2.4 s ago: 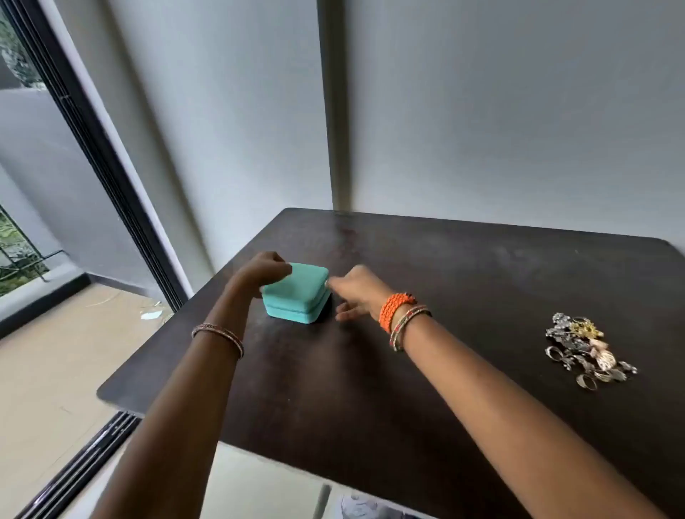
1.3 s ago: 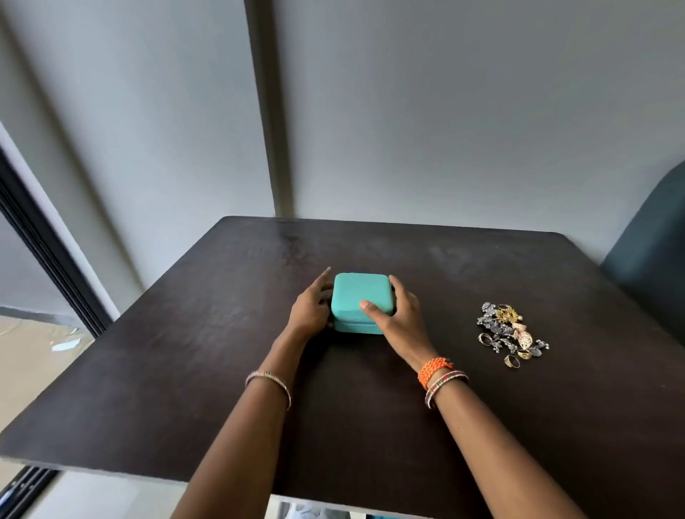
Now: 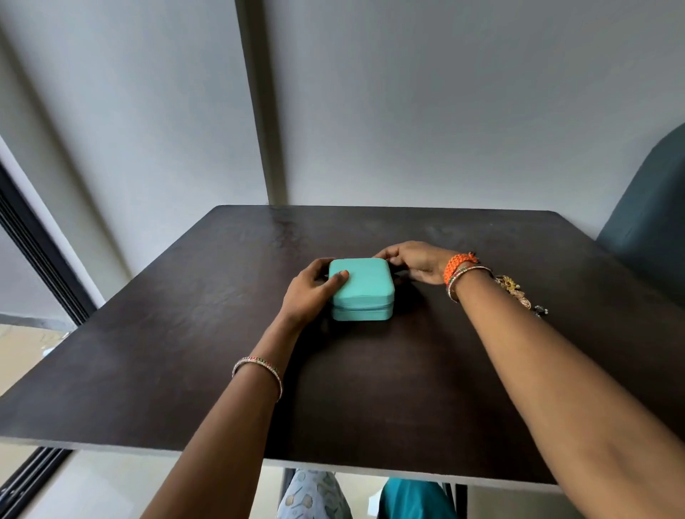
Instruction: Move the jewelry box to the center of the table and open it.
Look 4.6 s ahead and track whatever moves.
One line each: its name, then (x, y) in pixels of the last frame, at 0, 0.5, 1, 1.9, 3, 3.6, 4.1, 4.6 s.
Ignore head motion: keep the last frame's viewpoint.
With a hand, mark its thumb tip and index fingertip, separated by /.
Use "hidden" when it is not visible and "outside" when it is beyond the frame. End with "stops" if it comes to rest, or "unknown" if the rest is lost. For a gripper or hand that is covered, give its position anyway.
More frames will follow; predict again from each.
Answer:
left hand: (349, 273)/(341, 265) (344, 271)/(338, 260) (339, 271)/(338, 259) (341, 270)/(339, 259) (335, 271)/(340, 268) (337, 275)/(338, 275) (310, 270)/(325, 283) (327, 314)/(327, 314)
right hand: (393, 265)/(371, 267) (396, 265)/(377, 269) (387, 267)/(383, 272) (390, 271)/(376, 277) (408, 295)/(401, 292) (351, 318)/(350, 302) (370, 269)/(367, 270) (353, 305)/(343, 279)

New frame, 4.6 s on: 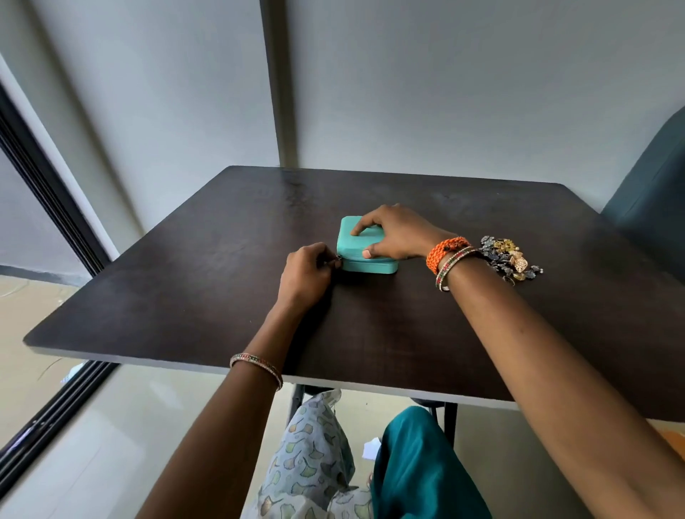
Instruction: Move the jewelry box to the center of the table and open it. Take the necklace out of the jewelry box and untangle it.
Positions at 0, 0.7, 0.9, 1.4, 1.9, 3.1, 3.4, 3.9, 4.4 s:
turquoise jewelry box: (366, 245) (367, 244) (367, 244) (367, 244) (366, 242) (369, 241) (371, 235) stops
left hand: (336, 264)/(336, 264) (332, 234)/(331, 238) (335, 229)/(337, 230) (339, 239)/(346, 223) (354, 259)/(343, 240) (344, 247)/(341, 258) (345, 248)/(343, 252) (346, 247)/(342, 245) (351, 209)/(346, 220)
right hand: (361, 255)/(352, 232) (363, 254)/(354, 234) (364, 254)/(355, 233) (366, 250)/(355, 230) (370, 243)/(367, 222) (378, 207)/(388, 198) (398, 205)/(403, 192) (400, 234)/(398, 215) (388, 201)/(383, 203)

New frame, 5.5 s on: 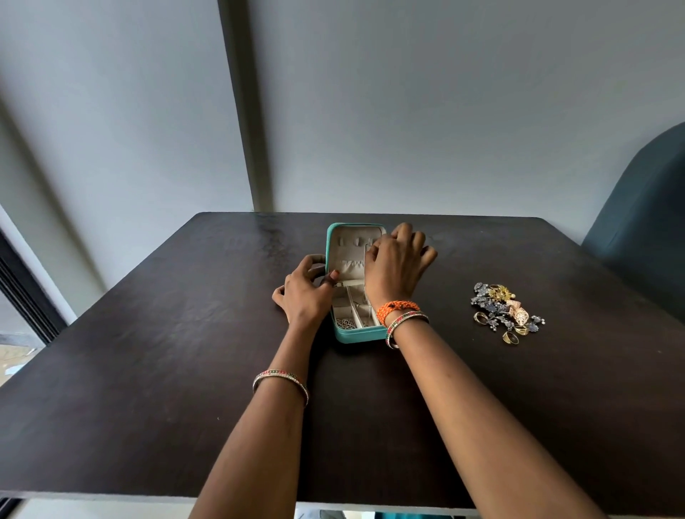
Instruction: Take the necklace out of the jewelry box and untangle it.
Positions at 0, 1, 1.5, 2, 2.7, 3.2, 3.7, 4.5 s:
silver pendant necklace: (366, 262) (436, 231) (436, 301) (424, 337) (430, 355) stops
left hand: (333, 268)/(328, 260) (333, 268)/(328, 258) (336, 271)/(327, 261) (336, 274)/(328, 263) (335, 276)/(328, 263) (332, 289)/(327, 280) (326, 293)/(325, 282) (326, 293)/(327, 284)
right hand: (373, 249)/(378, 249) (453, 119)/(454, 123) (442, 211)/(453, 220) (407, 303)/(416, 320) (426, 306)/(431, 313) (421, 326)/(431, 335) (350, 305)/(361, 309) (421, 202)/(418, 206)

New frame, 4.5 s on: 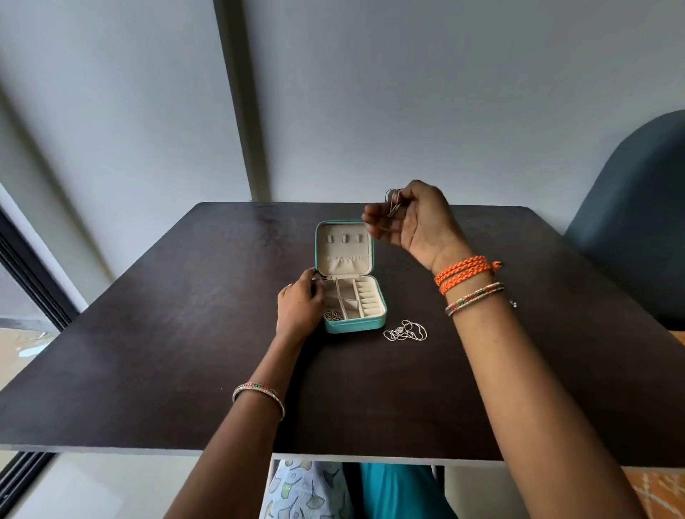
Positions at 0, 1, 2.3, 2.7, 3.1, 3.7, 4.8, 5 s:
turquoise jewelry box: (350, 278) (349, 272) (345, 298) (345, 298) (345, 298) (335, 293) (329, 304) (329, 304)
thin silver chain necklace: (393, 201) hidden (397, 308) (397, 308) (397, 308) hidden (385, 293) (374, 257)
thicker silver chain necklace: (333, 315) hidden (387, 234) (417, 265) (400, 271) (396, 282) stops
left hand: (318, 280)/(320, 272) (320, 281)/(324, 274) (371, 245)/(376, 253) (394, 233)/(392, 236) (406, 241)/(406, 244) (305, 295)/(309, 283) (375, 259)/(380, 255) (378, 240)/(379, 244)
right hand: (400, 198)/(396, 203) (333, 304)/(332, 292) (408, 213)/(409, 213) (421, 244)/(420, 248) (423, 262)/(407, 254) (352, 314)/(358, 306) (382, 253)/(384, 253) (380, 224)/(381, 222)

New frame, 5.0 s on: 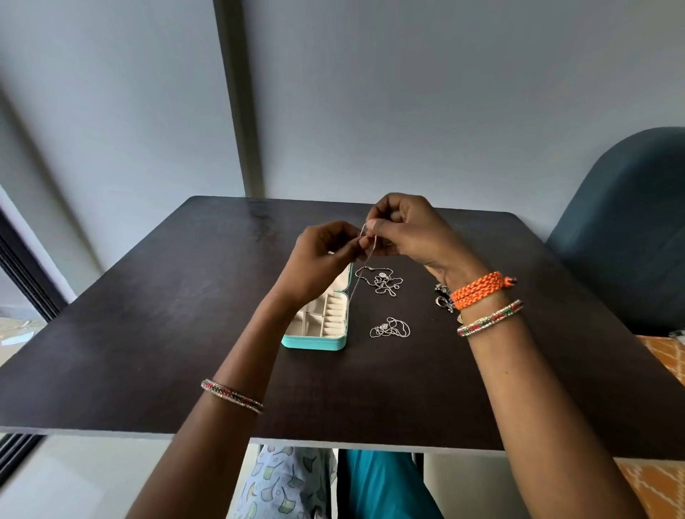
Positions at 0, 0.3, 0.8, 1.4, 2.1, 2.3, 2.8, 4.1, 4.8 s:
thin silver chain necklace: (362, 257) (378, 207) (322, 207) (327, 249) (340, 232) (340, 229) (349, 242) (358, 245) (354, 245)
left hand: (366, 240)/(367, 245) (328, 217)/(337, 221) (256, 206)/(261, 210) (325, 225)/(336, 240) (330, 234)/(355, 216) (329, 216)/(357, 204) (349, 261)/(345, 260) (339, 219)/(348, 223) (320, 206)/(336, 205)
right hand: (369, 226)/(369, 224) (384, 196)/(387, 194) (382, 202)/(387, 195) (337, 230)/(317, 218) (337, 247)/(330, 240) (330, 260)/(325, 246) (366, 232)/(364, 232) (380, 233)/(374, 239) (387, 238)/(369, 234)

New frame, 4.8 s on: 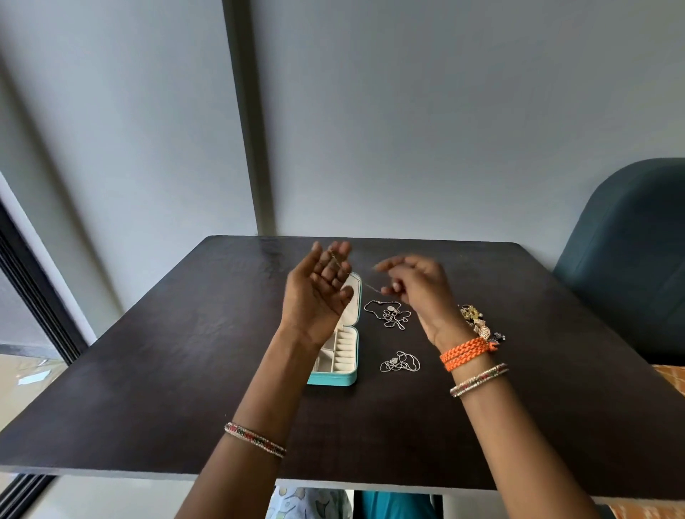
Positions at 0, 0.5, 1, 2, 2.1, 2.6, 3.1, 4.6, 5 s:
thin silver chain necklace: (362, 281) (369, 290) (365, 279) (367, 269) (366, 267) (373, 273) (368, 274) (319, 291) (323, 295)
left hand: (328, 246)/(344, 245) (360, 267)/(376, 278) (368, 281)/(368, 291) (351, 271)/(360, 270) (348, 262)/(357, 262) (371, 263)/(371, 265) (366, 262)/(366, 263) (317, 287)/(321, 284) (322, 293)/(322, 283)
right hand: (393, 274)/(376, 271) (386, 273)/(357, 269) (370, 272)/(362, 268) (379, 267)/(380, 268) (372, 270)/(378, 268) (374, 269)/(371, 264) (373, 261)/(369, 266) (321, 280)/(320, 282) (323, 273)/(328, 280)

